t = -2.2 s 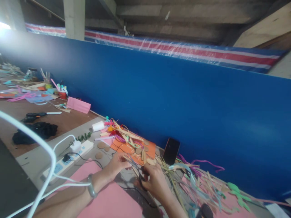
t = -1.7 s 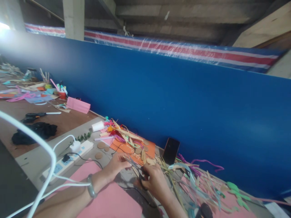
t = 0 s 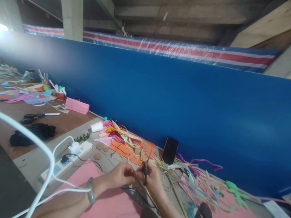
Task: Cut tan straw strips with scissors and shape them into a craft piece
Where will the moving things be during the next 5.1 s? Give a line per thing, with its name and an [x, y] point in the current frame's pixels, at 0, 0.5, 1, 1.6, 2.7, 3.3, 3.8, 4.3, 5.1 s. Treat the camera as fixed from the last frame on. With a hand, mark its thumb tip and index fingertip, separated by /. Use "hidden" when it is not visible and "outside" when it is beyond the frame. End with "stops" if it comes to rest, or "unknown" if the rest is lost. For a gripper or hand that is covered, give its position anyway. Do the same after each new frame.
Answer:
black-handled scissors: [146, 166] [138, 168] [136, 169] [136, 170] [143, 168] [147, 165] [147, 165] [138, 169] [138, 171]
short tan straw piece: [135, 174] [132, 164] [131, 163] [131, 162] [131, 163] [134, 173] [133, 169] [129, 161] [129, 161]
left hand: [134, 180]/[133, 182] [133, 162]/[132, 164] [131, 161]/[131, 163] [130, 161]/[130, 163] [131, 160]/[130, 163] [136, 174]/[134, 173] [135, 171]/[134, 172] [130, 160]/[129, 163] [130, 164]/[131, 164]
right hand: [134, 171]/[140, 171] [135, 178]/[140, 176] [136, 179]/[141, 180] [134, 178]/[141, 180] [136, 172]/[144, 175] [136, 172]/[140, 171] [135, 171]/[141, 170] [140, 181]/[142, 177] [137, 184]/[145, 181]

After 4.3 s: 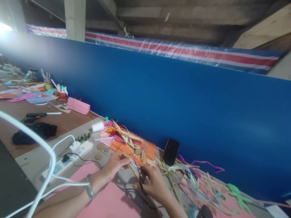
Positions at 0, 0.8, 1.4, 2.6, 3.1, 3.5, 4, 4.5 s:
black-handled scissors: [139, 170] [139, 172] [140, 171] [146, 166] [148, 165] [147, 166] [138, 169] [137, 170]
short tan straw piece: [130, 162] [130, 162] [131, 164] [135, 177] [133, 171] [135, 172] [131, 164] [131, 164]
left hand: [131, 160]/[129, 163] [131, 164]/[132, 165] [131, 161]/[131, 165] [132, 187]/[132, 189] [135, 172]/[132, 175] [135, 169]/[134, 173] [131, 162]/[132, 164] [131, 163]/[131, 165]
right hand: [140, 182]/[142, 178] [137, 184]/[145, 182] [137, 179]/[146, 180] [136, 174]/[140, 172] [139, 171]/[143, 169] [135, 173]/[141, 172] [139, 180]/[143, 178] [136, 181]/[142, 181]

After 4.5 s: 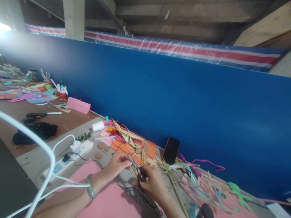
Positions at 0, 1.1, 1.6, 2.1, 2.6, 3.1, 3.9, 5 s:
black-handled scissors: [138, 170] [145, 166] [144, 167] [145, 165] [144, 167] [139, 169] [147, 165] [151, 161]
short tan straw piece: [132, 163] [134, 171] [130, 163] [123, 158] hidden hidden hidden hidden
short tan straw piece: hidden hidden hidden hidden hidden hidden [132, 165] [137, 171]
long tan straw strip: [148, 189] [148, 189] [148, 189] [148, 189] [148, 189] [144, 184] [147, 188] [147, 188]
left hand: [131, 163]/[132, 164] [133, 167]/[132, 167] [127, 165]/[127, 169] [120, 159]/[121, 161] [121, 158]/[125, 158] [123, 164]/[130, 168] [131, 166]/[132, 166] [136, 174]/[134, 175]
right hand: [136, 180]/[143, 180] [138, 171]/[144, 173] [142, 174]/[144, 173] [146, 172]/[147, 171] [147, 176]/[146, 173] [141, 176]/[141, 174] [142, 170]/[145, 170] [140, 167]/[145, 166]

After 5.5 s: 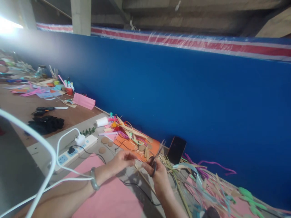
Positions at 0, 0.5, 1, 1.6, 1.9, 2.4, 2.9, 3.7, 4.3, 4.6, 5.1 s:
black-handled scissors: [155, 160] [152, 161] [142, 166] [141, 169] [142, 171] [142, 171] [144, 167] [150, 163] [148, 164] [142, 167] [143, 168]
left hand: [137, 163]/[137, 160] [139, 168]/[139, 168] [134, 157]/[133, 159] [134, 159]/[135, 160] [134, 159]/[134, 160] [134, 159]/[135, 161] [135, 159]/[132, 160] [139, 165]/[140, 167] [137, 160]/[137, 164] [134, 160]/[136, 161] [136, 160]/[138, 162]
right hand: [143, 163]/[149, 164] [141, 163]/[145, 169] [137, 176]/[144, 177] [135, 179]/[145, 178] [135, 180]/[145, 179] [136, 177]/[145, 179] [137, 174]/[143, 175] [140, 171]/[144, 170] [139, 168]/[143, 169] [141, 178]/[147, 178] [141, 178]/[149, 179]

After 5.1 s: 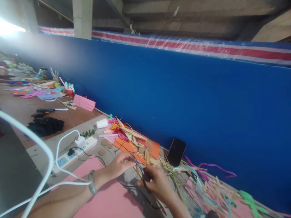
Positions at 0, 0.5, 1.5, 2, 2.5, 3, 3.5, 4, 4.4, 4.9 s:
black-handled scissors: [142, 171] [149, 167] [150, 165] [148, 167] [140, 168] [140, 168] [140, 170] [141, 171] [142, 171] [151, 165]
short tan straw piece: [136, 163] [137, 165] [140, 172] [139, 171] [134, 162] [134, 161] [134, 162] [134, 162] [136, 165] [138, 167]
left hand: [136, 163]/[138, 165] [137, 161]/[136, 165] [140, 170]/[140, 171] [140, 172]/[139, 172] [135, 158]/[133, 158] [134, 158]/[133, 159] [134, 158]/[132, 160] [135, 158]/[132, 160] [134, 157]/[133, 160] [138, 169]/[139, 164]
right hand: [140, 180]/[149, 181] [141, 170]/[149, 176] [139, 171]/[145, 170] [139, 168]/[145, 172] [136, 179]/[142, 178] [136, 178]/[144, 180] [138, 177]/[146, 179] [138, 176]/[147, 180] [139, 175]/[148, 180] [140, 170]/[144, 169]

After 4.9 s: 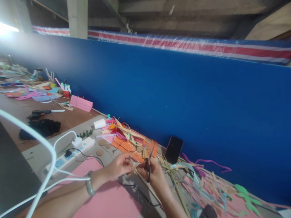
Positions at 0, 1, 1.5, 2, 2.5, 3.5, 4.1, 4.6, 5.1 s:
black-handled scissors: [149, 163] [148, 163] [139, 167] [139, 169] [139, 170] [149, 163] [145, 164] [149, 163] [149, 162]
short tan straw piece: [136, 165] [137, 169] [132, 161] [131, 161] [131, 161] [132, 163] [134, 168] [131, 163] [122, 156]
left hand: [136, 168]/[136, 163] [137, 168]/[135, 172] [132, 159]/[131, 161] [132, 160]/[132, 161] [131, 159]/[133, 161] [131, 155]/[133, 162] [132, 160]/[132, 165] [131, 165]/[130, 167] [119, 156]/[121, 158]
right hand: [137, 169]/[142, 167] [136, 167]/[142, 168] [138, 179]/[143, 177] [137, 179]/[143, 179] [137, 177]/[145, 179] [140, 166]/[146, 169] [137, 168]/[143, 170] [138, 166]/[144, 167] [143, 164]/[148, 167]

